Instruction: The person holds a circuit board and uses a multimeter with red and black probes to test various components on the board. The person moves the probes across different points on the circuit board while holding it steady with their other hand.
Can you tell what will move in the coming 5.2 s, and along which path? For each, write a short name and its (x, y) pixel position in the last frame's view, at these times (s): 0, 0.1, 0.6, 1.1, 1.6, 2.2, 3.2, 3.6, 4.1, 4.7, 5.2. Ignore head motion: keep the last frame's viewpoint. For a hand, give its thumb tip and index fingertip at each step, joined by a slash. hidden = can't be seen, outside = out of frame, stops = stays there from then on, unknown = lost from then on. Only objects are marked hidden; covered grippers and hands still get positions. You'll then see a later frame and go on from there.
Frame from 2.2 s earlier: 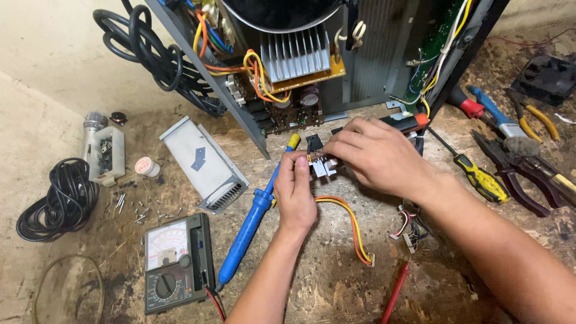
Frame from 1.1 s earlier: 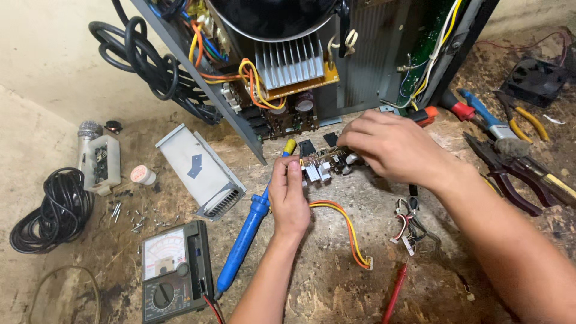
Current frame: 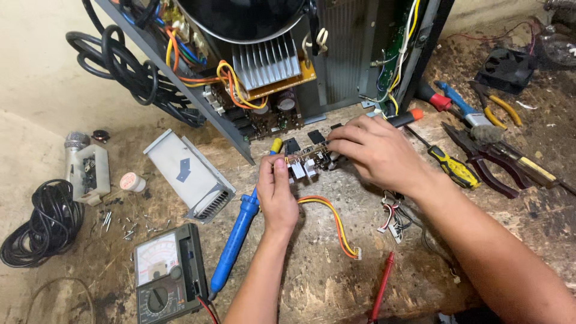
orange and black utility knife: (399, 120) (400, 123) (401, 123) (402, 121) (404, 118) (407, 125) (408, 130) (411, 130) (410, 126) (418, 119) (417, 122)
right hand: (344, 149)/(332, 148) (343, 145)/(332, 145) (346, 144)/(333, 144) (346, 146)/(337, 146) (350, 150)/(337, 148) (349, 149)/(336, 145) (347, 147)/(335, 144) (347, 144)/(334, 141) (351, 144)/(335, 144) (359, 141)/(349, 138) (360, 141)/(346, 137)

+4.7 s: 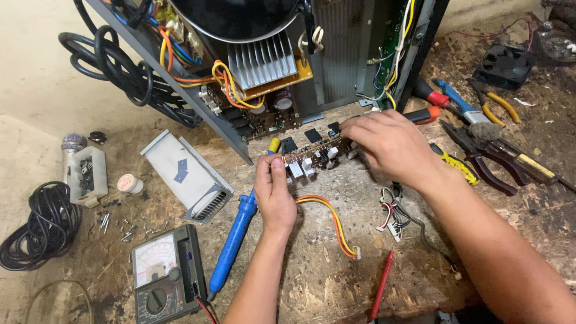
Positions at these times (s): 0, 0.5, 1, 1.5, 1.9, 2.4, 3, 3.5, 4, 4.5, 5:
brown circuit board: (320, 153) (321, 153) (322, 154) (321, 153) (323, 153) (325, 152) (324, 152) (326, 152) (330, 150) stops
orange and black utility knife: (415, 117) (414, 120) (415, 119) (415, 120) (420, 115) (424, 113) (426, 112) (429, 114) (445, 106) (449, 103) (452, 98)
right hand: (356, 140)/(346, 137) (357, 139)/(344, 136) (355, 140)/(347, 140) (353, 142)/(345, 141) (361, 138)/(351, 139) (363, 136)/(357, 137) (368, 134)/(358, 136) (374, 133)/(358, 133) (381, 127)/(371, 125) (385, 125)/(375, 122) (391, 122)/(379, 121)

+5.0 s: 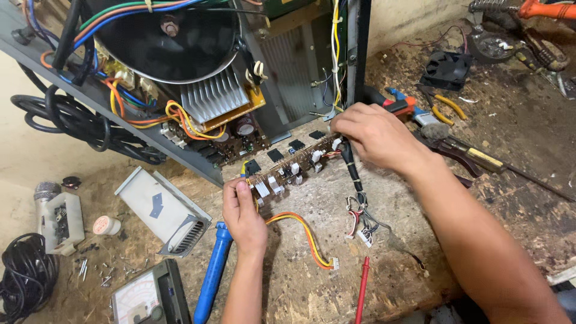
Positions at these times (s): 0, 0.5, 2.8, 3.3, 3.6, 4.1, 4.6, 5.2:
orange and black utility knife: (393, 107) (424, 117) (426, 155) stops
gray analog multimeter: (150, 302) (150, 302) (150, 302) (150, 302) (150, 302) (150, 302) (144, 320) outside
red multimeter probe: (363, 289) (363, 289) hidden outside (419, 300) (407, 207) (407, 160) outside
black multimeter probe: hidden hidden hidden hidden (399, 304) (248, 252) outside outside
left hand: (239, 184)/(250, 184) (237, 183)/(249, 182) outside outside outside (271, 232)/(278, 225) outside outside
right hand: (347, 134)/(336, 134) (357, 126)/(347, 129) unknown

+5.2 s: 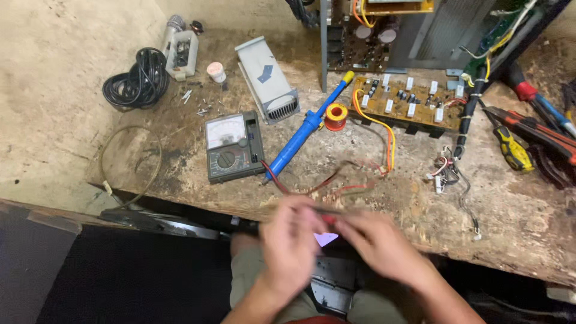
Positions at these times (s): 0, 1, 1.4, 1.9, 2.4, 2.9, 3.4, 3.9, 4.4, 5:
red multimeter probe: (331, 220) (402, 239) (476, 182) (430, 222) (382, 184) (329, 192) (399, 191) (511, 162) (509, 109) (461, 131)
black multimeter probe: (313, 212) (304, 200) (177, 159) (226, 179) (275, 198) (344, 215) (326, 219) (99, 188) (186, 188) (410, 116)
left hand: (306, 214)/(314, 206) (306, 207)/(305, 202) (186, 171)/(202, 172) (207, 199)/(229, 199) (284, 211)/(293, 204) (337, 219)/(340, 212) (325, 223)/(320, 215) (100, 195)/(114, 189) (180, 191)/(190, 141) (416, 122)/(415, 109)
right hand: (344, 233)/(327, 212) (380, 236)/(346, 194) (469, 176)/(461, 164) (430, 226)/(422, 218) (381, 197)/(374, 182) (338, 200)/(330, 188) (437, 158)/(388, 177) (507, 156)/(503, 161) (522, 94)/(485, 108) (443, 119)/(445, 117)

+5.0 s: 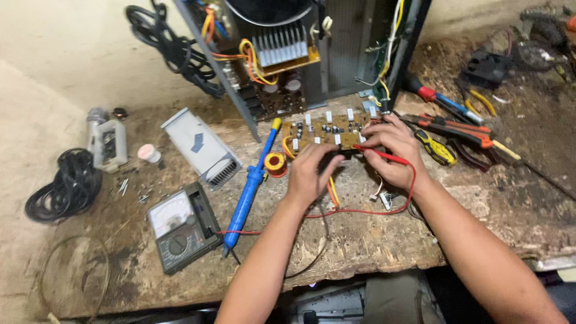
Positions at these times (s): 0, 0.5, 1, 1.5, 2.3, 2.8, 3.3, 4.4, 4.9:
red multimeter probe: (382, 155) (382, 151) (382, 150) (385, 150) (384, 149) (382, 149) (385, 148) (382, 143) (379, 137)
black multimeter probe: (335, 154) (331, 163) (332, 163) (332, 163) (328, 164) (327, 163) (325, 163) (328, 162) (333, 166)
left hand: (341, 157)/(336, 147) (340, 160)/(342, 154) (341, 160)/(343, 155) (338, 161)/(338, 153) (337, 162)/(339, 153) (337, 161)/(338, 154) (333, 161)/(334, 153) (336, 161)/(337, 153) (341, 163)/(344, 157)

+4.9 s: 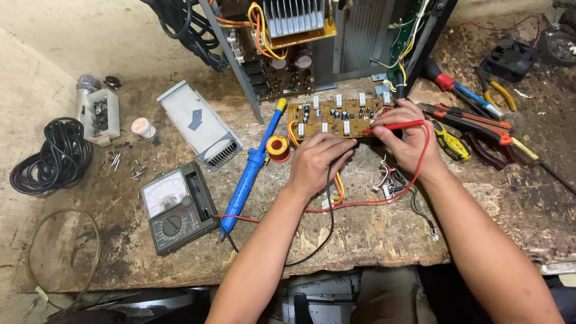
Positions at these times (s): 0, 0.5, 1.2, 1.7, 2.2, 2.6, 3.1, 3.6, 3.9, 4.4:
red multimeter probe: (394, 127) (390, 128) (395, 127) (393, 128) (396, 128) (395, 127) (384, 144) (343, 137) (332, 180) (329, 148)
black multimeter probe: (342, 154) (341, 153) (339, 156) (339, 157) (341, 158) (339, 161) (350, 168) (380, 143) (397, 129) (397, 135)
left hand: (352, 151)/(355, 145) (351, 151)/(356, 143) (349, 152)/(354, 141) (350, 152)/(355, 142) (349, 152)/(354, 142) (349, 153)/(354, 142) (360, 163)/(362, 150) (342, 151)/(341, 143) (331, 175)/(338, 172) (343, 136)/(344, 123)
right hand: (374, 129)/(375, 126) (372, 131)/(372, 126) (373, 129)/(374, 128) (373, 129)/(374, 129) (374, 129)/(375, 128) (373, 129)/(374, 127) (361, 145)/(355, 138) (387, 139)/(382, 128) (407, 114)/(401, 130) (377, 131)/(375, 129)

